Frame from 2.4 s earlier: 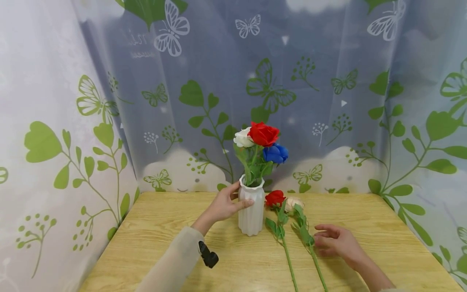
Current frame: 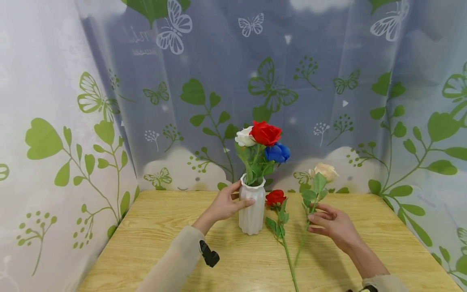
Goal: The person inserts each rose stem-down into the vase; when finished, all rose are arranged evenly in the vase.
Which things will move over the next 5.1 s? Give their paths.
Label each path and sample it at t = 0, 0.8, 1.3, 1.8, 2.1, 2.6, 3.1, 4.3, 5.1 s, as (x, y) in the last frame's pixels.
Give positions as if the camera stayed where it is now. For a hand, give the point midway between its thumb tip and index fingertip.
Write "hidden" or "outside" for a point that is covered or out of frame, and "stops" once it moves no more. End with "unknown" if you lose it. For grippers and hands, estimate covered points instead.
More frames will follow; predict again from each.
cream rose: (314, 196) (317, 174) (326, 161) (326, 153) (320, 152) (311, 151) (301, 152) (285, 152) (288, 150)
right hand: (308, 206) (301, 188) (303, 172) (301, 160) (296, 160) (289, 163) (281, 167) (269, 166) (274, 158)

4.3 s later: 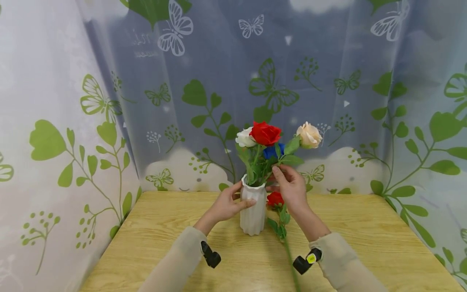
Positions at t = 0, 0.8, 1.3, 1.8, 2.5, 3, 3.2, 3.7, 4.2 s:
cream rose: (286, 152) (288, 151) (285, 152) (278, 158) (274, 162) (271, 164) (269, 167) stops
right hand: (270, 166) (275, 158) (272, 161) (264, 171) (260, 178) (262, 183) (263, 186) (260, 178) (275, 194)

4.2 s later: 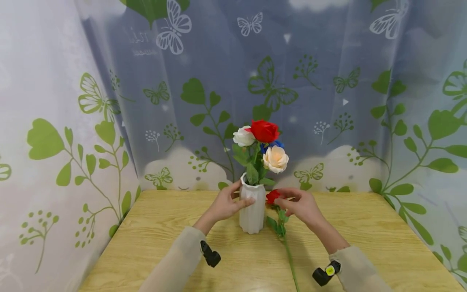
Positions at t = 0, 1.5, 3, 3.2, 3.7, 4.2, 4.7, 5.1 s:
red rose: (282, 227) (281, 227) (306, 181) (313, 172) (326, 159) (334, 155) (335, 147) (329, 145)
right hand: (274, 192) (280, 231) (297, 192) (299, 185) (307, 171) (310, 159) (299, 157) (292, 153)

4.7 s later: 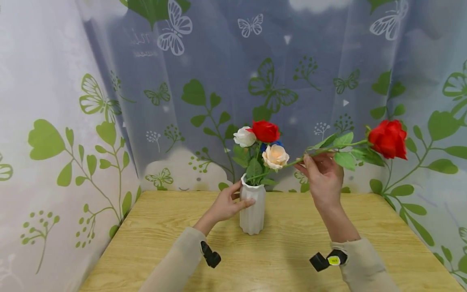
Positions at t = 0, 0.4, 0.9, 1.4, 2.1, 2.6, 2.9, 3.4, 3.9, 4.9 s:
red rose: (336, 148) (329, 145) (316, 142) (292, 153) (282, 152) (281, 154) (277, 160) (274, 162) (279, 158) (282, 159)
right hand: (300, 157) (293, 154) (283, 156) (267, 169) (267, 168) (263, 170) (262, 178) (262, 171) (266, 166) (264, 166)

